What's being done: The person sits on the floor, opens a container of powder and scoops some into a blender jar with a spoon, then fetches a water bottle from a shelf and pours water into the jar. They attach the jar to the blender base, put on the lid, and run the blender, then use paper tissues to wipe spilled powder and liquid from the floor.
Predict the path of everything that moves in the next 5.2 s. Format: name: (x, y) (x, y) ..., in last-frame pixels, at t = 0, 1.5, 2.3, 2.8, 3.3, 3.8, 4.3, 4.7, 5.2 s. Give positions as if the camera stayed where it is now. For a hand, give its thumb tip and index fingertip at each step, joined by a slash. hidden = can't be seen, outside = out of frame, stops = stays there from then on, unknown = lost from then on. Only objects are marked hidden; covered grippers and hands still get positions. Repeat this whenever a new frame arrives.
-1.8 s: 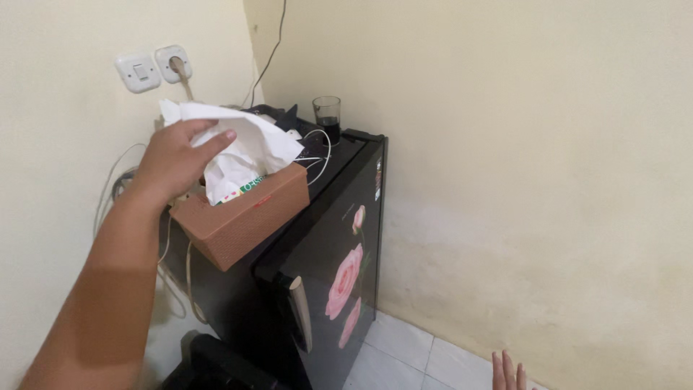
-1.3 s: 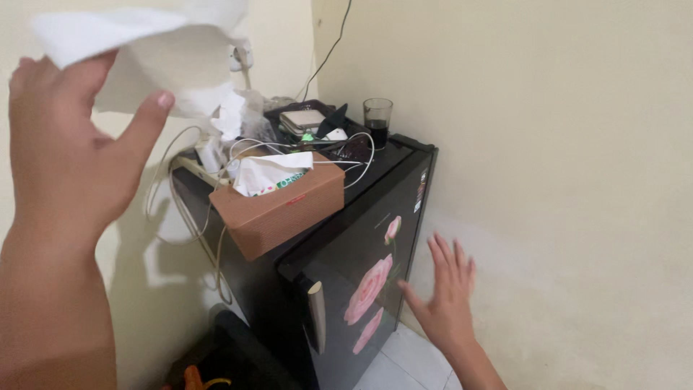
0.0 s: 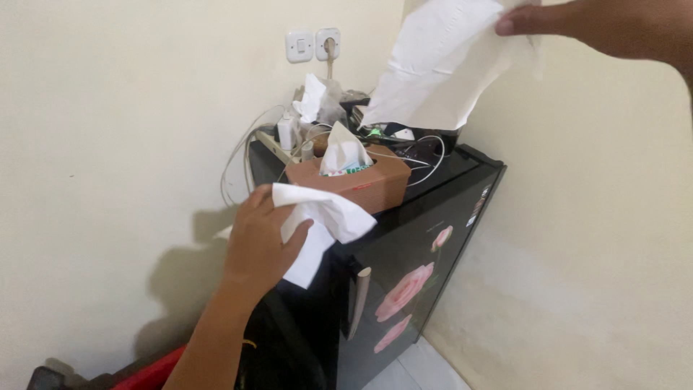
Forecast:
white paper tissues: (317, 224) hidden (195, 326) (222, 264) (151, 327) (84, 353) (71, 353) (92, 347) (212, 348)
white paper tissues: (442, 65) (438, 209) (362, 173) (354, 90) (257, 236) (171, 291) (170, 286) (184, 289) (254, 328)
right hand: (508, 37)/(533, 17) (463, 161)/(467, 150) (361, 138)/(360, 128) (380, 33)/(402, 23) (277, 179)/(273, 165) (171, 261)/(169, 251) (175, 262)/(175, 251) (185, 260)/(187, 251) (256, 308)/(256, 303)

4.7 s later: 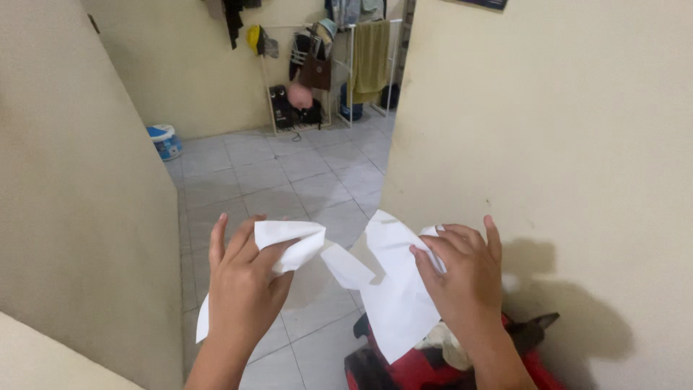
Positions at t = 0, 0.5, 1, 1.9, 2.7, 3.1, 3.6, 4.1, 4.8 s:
white paper tissues: (303, 255) (349, 333) (333, 337) (337, 333) (328, 354) (327, 365) outside outside outside
white paper tissues: (401, 284) (389, 357) (384, 354) (387, 351) (376, 363) (376, 363) (357, 366) (338, 375) (307, 385)
left hand: (294, 262)/(301, 238) (340, 330)/(345, 319) (324, 335)/(326, 324) (328, 332)/(330, 319) (315, 357)/(318, 342) (317, 373)/(320, 359) outside outside outside
right hand: (416, 252)/(424, 245) (405, 345)/(409, 340) (401, 341)/(403, 336) (405, 342)/(408, 336) (391, 350)/(394, 344) (387, 347)/(388, 341) (363, 349)/(360, 343) (340, 354)/(335, 348) (309, 364)/(302, 360)

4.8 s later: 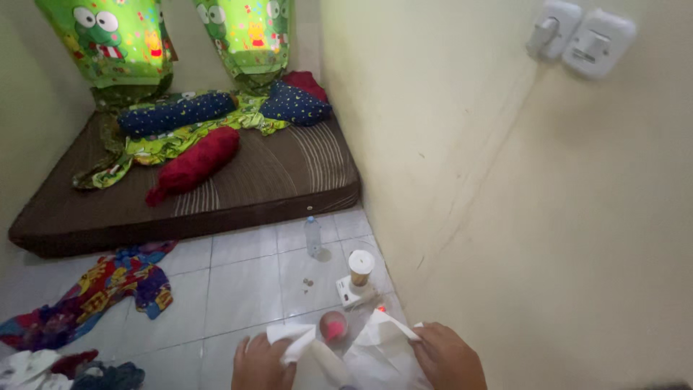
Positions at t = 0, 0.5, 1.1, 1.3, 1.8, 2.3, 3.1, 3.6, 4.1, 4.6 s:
white paper tissues: (306, 352) (313, 345) (308, 323) (314, 342) outside outside outside outside (489, 386) outside
white paper tissues: (384, 352) (402, 370) outside outside outside outside outside outside outside outside
left hand: (291, 365)/(291, 332) (294, 342)/(295, 323) (293, 315)/(303, 298) (298, 340)/(309, 325) outside/(343, 388) (332, 387)/(351, 373) outside outside (486, 389)/(492, 373) outside
right hand: (414, 340)/(414, 326) (441, 365)/(440, 348) outside outside outside outside outside outside outside outside

